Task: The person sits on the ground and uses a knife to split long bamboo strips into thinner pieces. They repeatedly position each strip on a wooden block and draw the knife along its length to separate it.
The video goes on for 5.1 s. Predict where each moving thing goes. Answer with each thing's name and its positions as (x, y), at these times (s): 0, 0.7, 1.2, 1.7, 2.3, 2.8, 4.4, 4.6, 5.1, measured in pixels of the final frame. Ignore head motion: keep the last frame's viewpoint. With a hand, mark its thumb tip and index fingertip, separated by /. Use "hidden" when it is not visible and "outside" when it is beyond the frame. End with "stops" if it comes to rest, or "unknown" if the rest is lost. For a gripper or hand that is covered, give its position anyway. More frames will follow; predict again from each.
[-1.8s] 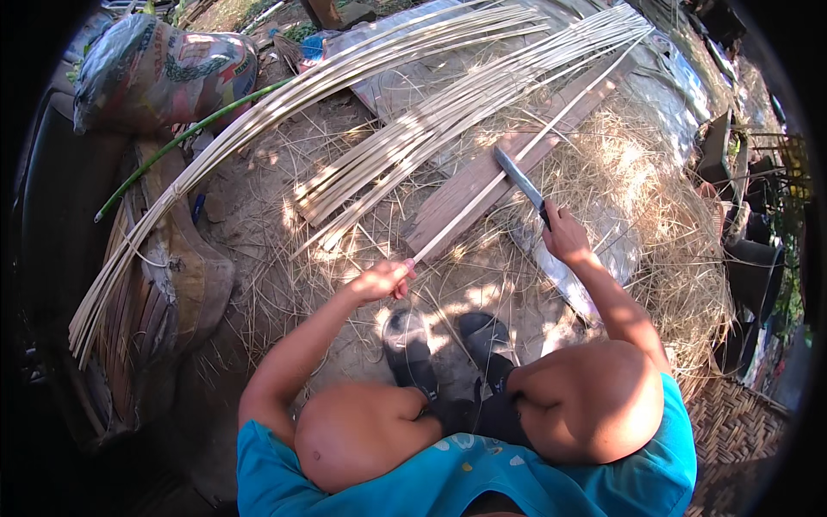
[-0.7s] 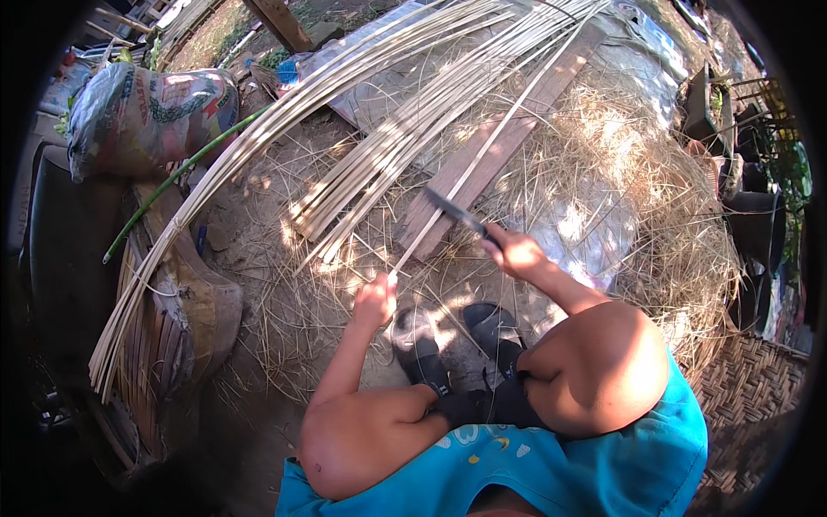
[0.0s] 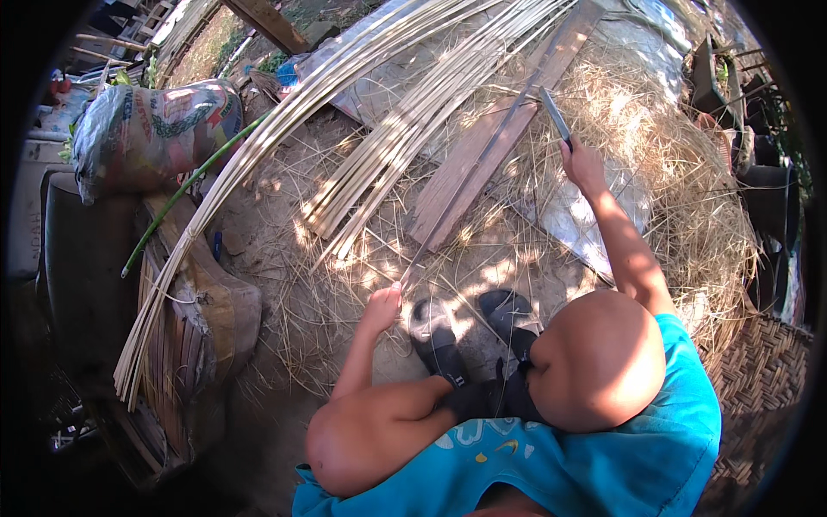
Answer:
knife with black handle: (558, 121) (435, 250) (517, 148) (476, 185) (445, 223) (457, 203) (459, 200) (488, 163) (463, 199)
long thin bamboo strip: (488, 145) (467, 171) (469, 175) (454, 194) (436, 201) (429, 212) (412, 250) (415, 242) (420, 247)
left hand: (398, 292)/(397, 303) (360, 341)/(360, 358) (357, 324)/(358, 340) (376, 296)/(370, 303) (369, 300)/(366, 310) (355, 316)/(352, 328) (382, 286)/(382, 296) (380, 292)/(378, 303) (392, 289)/(386, 293)
right hand: (552, 150)/(559, 149) (473, 266)/(469, 249) (529, 177)/(534, 171) (499, 214)/(504, 204) (482, 244)/(478, 225) (486, 218)/(488, 204) (484, 222)/(487, 211) (501, 206)/(503, 195) (499, 211)/(502, 200)

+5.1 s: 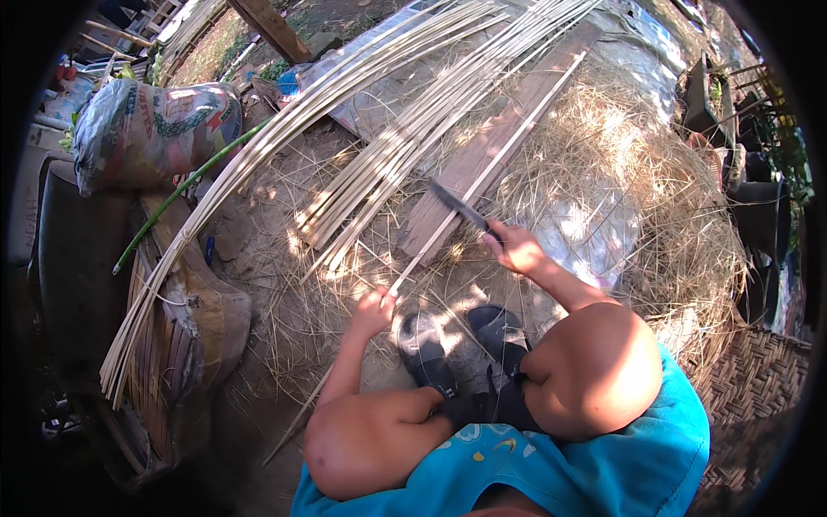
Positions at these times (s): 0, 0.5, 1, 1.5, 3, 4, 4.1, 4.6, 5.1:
knife with black handle: (465, 211) (428, 262) (581, 132) (551, 141) (520, 153) (489, 184) (464, 204) (520, 158) (565, 145)
long thin bamboo strip: (420, 256) (404, 264) (404, 275) (405, 282) (377, 311) (391, 297) (386, 301) (364, 314) (373, 298)
left hand: (390, 297)/(384, 301) (392, 283)/(391, 289) (358, 339)/(354, 355) (381, 315)/(372, 319) (373, 309)/(375, 319) (394, 296)/(393, 298) (390, 300)/(389, 304) (373, 303)/(369, 310) (385, 290)/(378, 289)
right hand: (501, 224)/(503, 214) (478, 255)/(477, 239) (558, 156)/(565, 157) (546, 172)/(551, 170) (528, 190)/(531, 184) (496, 224)/(500, 212) (489, 229)/(492, 215) (529, 189)/(534, 185) (557, 173)/(564, 172)

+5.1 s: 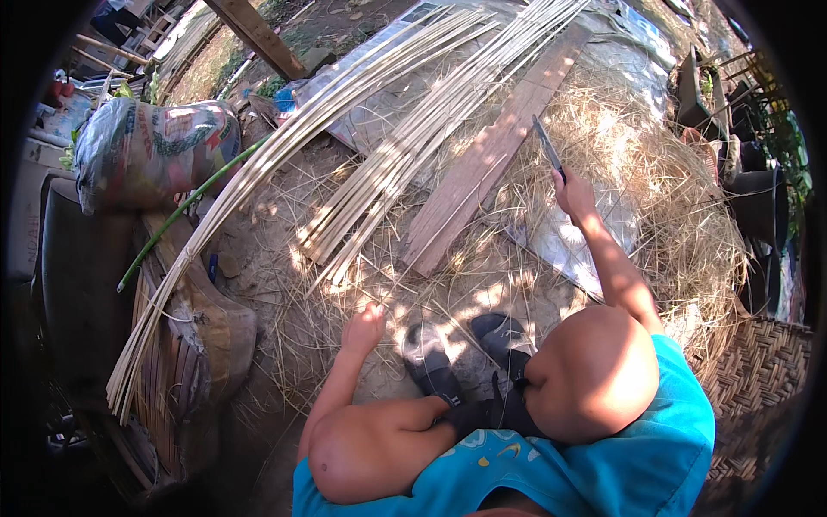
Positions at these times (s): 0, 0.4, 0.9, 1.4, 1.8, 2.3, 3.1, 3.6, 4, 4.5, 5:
knife with black handle: (550, 149) (541, 149) (490, 170) (463, 210) (477, 205) (459, 215) (452, 211) (455, 204) stops
long thin bamboo strip: (372, 314) (366, 340) (354, 348) (363, 336) (367, 335) (375, 323) (366, 335) (349, 358) (347, 361) (344, 364) (307, 382)
left hand: (384, 306)/(376, 305) (373, 325)/(371, 342) (358, 343)/(356, 362) (365, 339)/(363, 345) (376, 322)/(372, 326) (391, 311)/(390, 308) (354, 297)/(361, 303) (349, 372)/(335, 367) (327, 380)/(321, 376) (344, 367)/(352, 367) (399, 345)/(398, 342)
right hand: (544, 177)/(552, 175) (534, 177)/(541, 177) (514, 200)/(520, 195) (503, 218)/(507, 202) (499, 236)/(502, 220) (491, 232)/(494, 221) (479, 234)/(482, 219) (478, 230)/(480, 214) (484, 245)/(485, 228) (478, 240)/(478, 222) (476, 235)/(479, 219)

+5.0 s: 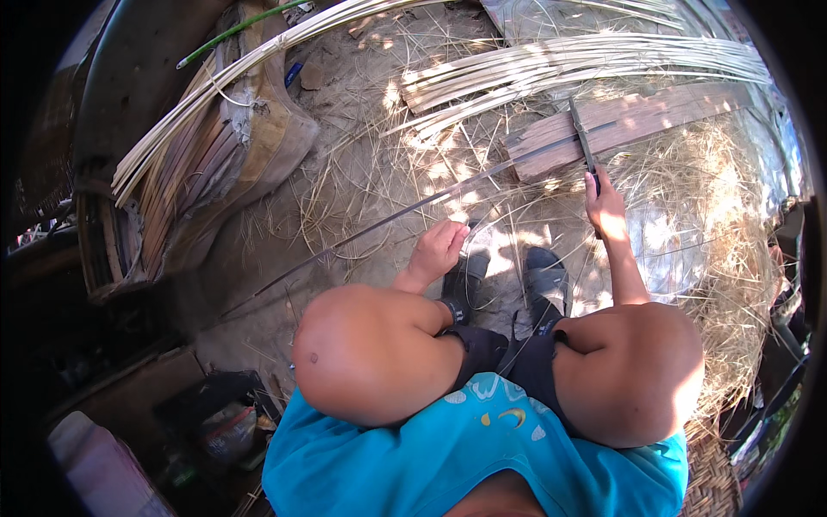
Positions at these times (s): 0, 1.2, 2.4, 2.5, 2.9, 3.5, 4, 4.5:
knife with black handle: (584, 143) (602, 160) (519, 172) (557, 151) (467, 232) (478, 220) (470, 221) (580, 141)
left hand: (461, 227)/(460, 224) (509, 68)/(509, 67) (627, 131)/(619, 131) (630, 132)/(625, 131) (645, 128)/(636, 128) (642, 119)/(633, 117) (642, 121)/(631, 127) (644, 122)/(629, 127)
right hand: (585, 176)/(593, 166) (599, 193)/(611, 182) (542, 236)/(535, 233) (572, 210)/(566, 206) (530, 256)/(524, 238) (525, 251)/(520, 243) (532, 247)/(525, 219) (545, 226)/(540, 221)

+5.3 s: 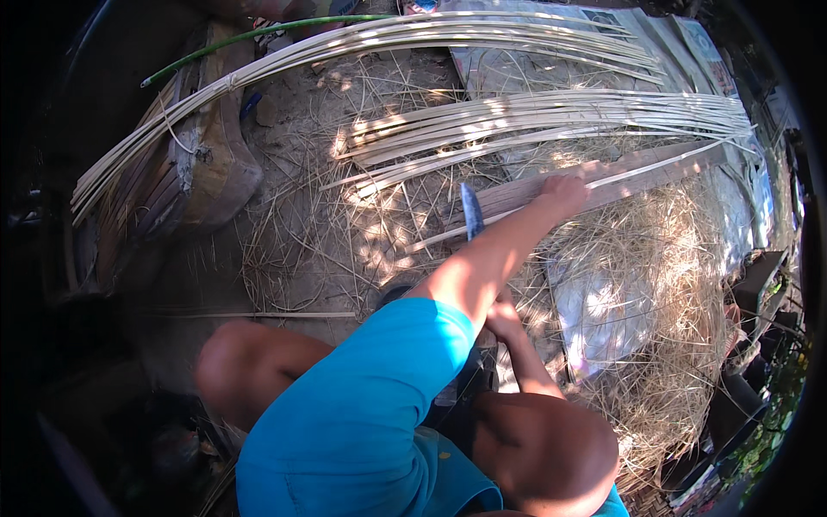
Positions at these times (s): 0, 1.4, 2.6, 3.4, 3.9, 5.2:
knife with black handle: (474, 222) (482, 243) (528, 217) (448, 259) (642, 233) (564, 208)
long thin bamboo strip: (575, 190) (580, 197) (576, 188) (551, 197) (531, 205) (493, 209)
left hand: (584, 195)/(576, 187) (421, 254)/(413, 250) (398, 258)/(389, 262) (398, 255)/(385, 257) (401, 250)/(389, 248) (350, 259)/(338, 271)
right hand: (482, 279)/(483, 274) (548, 259)/(558, 245) (558, 246)/(564, 242) (520, 264)/(530, 247) (615, 251)/(623, 254) (551, 254)/(558, 246)

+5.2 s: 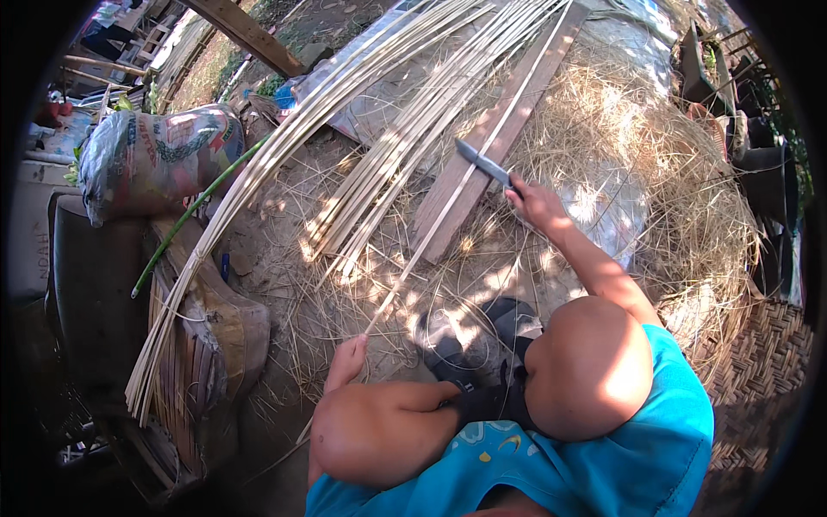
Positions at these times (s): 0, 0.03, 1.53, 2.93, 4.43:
knife with black handle: (488, 167) (511, 152) (537, 130) (446, 245) (456, 211)
long thin bamboo strip: (446, 212) (447, 214) (444, 226) (425, 253) (415, 262)
left hand: (370, 327)/(369, 342) (366, 333)/(366, 348) (373, 326)/(371, 342) (386, 312)/(383, 329) (403, 289)/(405, 297)
right hand: (507, 207)/(510, 197) (521, 179)/(525, 171) (545, 149)/(553, 145) (491, 223)/(493, 211) (485, 232)/(485, 212)

